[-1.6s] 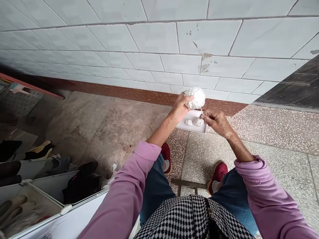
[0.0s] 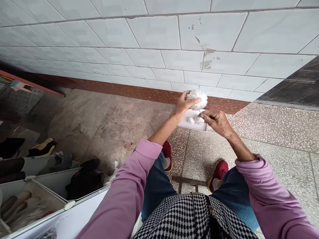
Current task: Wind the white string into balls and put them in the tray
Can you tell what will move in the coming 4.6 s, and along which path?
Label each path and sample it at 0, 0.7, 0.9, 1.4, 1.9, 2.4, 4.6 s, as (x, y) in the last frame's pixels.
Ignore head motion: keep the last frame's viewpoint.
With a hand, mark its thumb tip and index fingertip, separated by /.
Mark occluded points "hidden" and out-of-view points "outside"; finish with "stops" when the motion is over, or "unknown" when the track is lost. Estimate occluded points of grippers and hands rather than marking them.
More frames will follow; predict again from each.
large white string ball: (198, 100) (209, 117) (211, 118) (201, 99) (204, 107) (209, 117) (214, 112)
left hand: (202, 99)/(195, 93) (212, 119)/(212, 111) (211, 118)/(212, 111) (199, 95)/(198, 94) (207, 109)/(204, 101) (212, 117)/(211, 111) (214, 112)/(213, 105)
right hand: (199, 114)/(203, 122) (212, 105)/(221, 113) (213, 103)/(217, 108) (200, 112)/(209, 121) (210, 107)/(217, 116) (213, 105)/(221, 114) (214, 103)/(221, 111)

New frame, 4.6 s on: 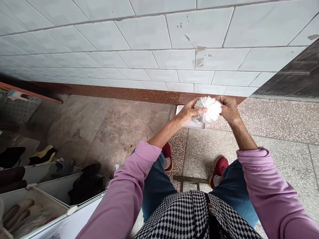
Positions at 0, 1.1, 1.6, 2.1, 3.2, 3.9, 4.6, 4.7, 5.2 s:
large white string ball: (209, 110) (203, 115) (206, 127) (205, 123) (207, 116) (197, 98) (203, 114) (203, 116) (206, 112)
left hand: (209, 109)/(208, 102) (208, 114)/(207, 108) (207, 130)/(212, 123) (207, 128)/(213, 115) (206, 117)/(209, 106) (196, 99)/(193, 90) (208, 116)/(206, 109) (209, 117)/(206, 111) (201, 107)/(209, 105)
right hand: (209, 100)/(216, 108) (206, 104)/(217, 111) (206, 104)/(216, 110) (204, 105)/(213, 111) (210, 100)/(220, 109) (196, 112)/(203, 120) (204, 109)/(215, 113) (203, 110)/(215, 113) (206, 102)/(214, 110)

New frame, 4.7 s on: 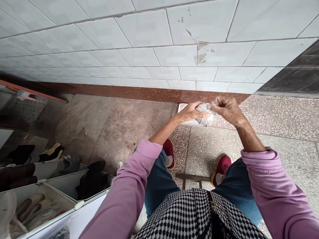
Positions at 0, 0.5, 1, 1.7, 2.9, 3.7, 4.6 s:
large white string ball: (205, 114) (207, 110) (196, 95) (205, 112) (197, 99) (207, 113) (198, 105)
left hand: (211, 115)/(208, 109) (203, 104)/(211, 103) (198, 92)/(193, 91) (209, 109)/(207, 109) (202, 99)/(196, 93) (207, 109)/(210, 101) (203, 108)/(199, 96)
right hand: (205, 107)/(217, 111) (207, 99)/(216, 108) (195, 112)/(204, 120) (206, 103)/(216, 109) (202, 107)/(208, 114) (212, 98)/(222, 105) (210, 101)/(216, 110)

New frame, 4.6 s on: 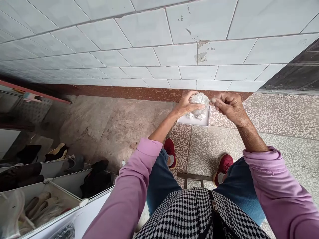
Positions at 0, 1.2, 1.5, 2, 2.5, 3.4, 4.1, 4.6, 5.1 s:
large white string ball: (199, 104) (198, 102) (198, 102) (205, 114) (208, 112) (204, 99) (220, 101) (228, 100) (202, 90)
right hand: (211, 100)/(217, 108) (198, 109)/(207, 117) (203, 105)/(211, 112) (209, 99)/(221, 107) (209, 97)/(215, 103) (201, 105)/(204, 105) (217, 104)/(218, 106) (222, 105)/(225, 104) (215, 105)/(214, 109)

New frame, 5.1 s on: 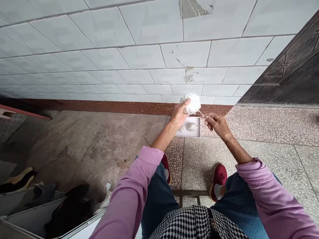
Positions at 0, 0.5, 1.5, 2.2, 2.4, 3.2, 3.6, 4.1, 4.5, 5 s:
large white string ball: (191, 104) (193, 118) (201, 119) (189, 109) (193, 117) (195, 130) (192, 110) (189, 112) (196, 122) (198, 115)
left hand: (191, 98)/(192, 99) (196, 120)/(192, 111) (202, 118)/(202, 114) (196, 110)/(186, 105) (198, 118)/(191, 113) (195, 129)/(201, 123) (190, 103)/(193, 105) (195, 114)/(186, 105) (201, 126)/(197, 117) (195, 112)/(201, 107)
right hand: (203, 116)/(203, 120) (200, 120)/(208, 127) (205, 112)/(210, 119) (196, 120)/(207, 126) (202, 116)/(211, 122) (196, 117)/(203, 120) (196, 115)/(202, 123) (196, 118)/(203, 123) (199, 116)/(208, 121) (201, 110)/(203, 115)

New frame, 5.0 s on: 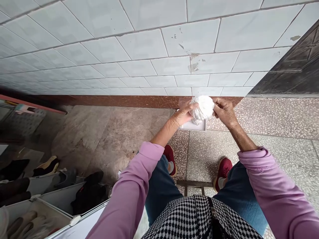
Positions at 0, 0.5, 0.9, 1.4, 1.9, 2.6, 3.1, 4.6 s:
large white string ball: (203, 108) (198, 105) (196, 104) (189, 100) (202, 114) (200, 102) (197, 106) (196, 104)
left hand: (200, 104)/(206, 99) (200, 104)/(198, 97) (197, 103)/(196, 99) (195, 101)/(186, 94) (206, 119)/(204, 109) (199, 101)/(199, 98) (204, 109)/(194, 99) (201, 104)/(194, 97)
right hand: (206, 102)/(209, 108) (197, 112)/(201, 109) (201, 113)/(200, 106) (196, 116)/(205, 123) (207, 109)/(217, 115) (203, 111)/(209, 116) (205, 109)/(211, 117) (196, 118)/(206, 125)

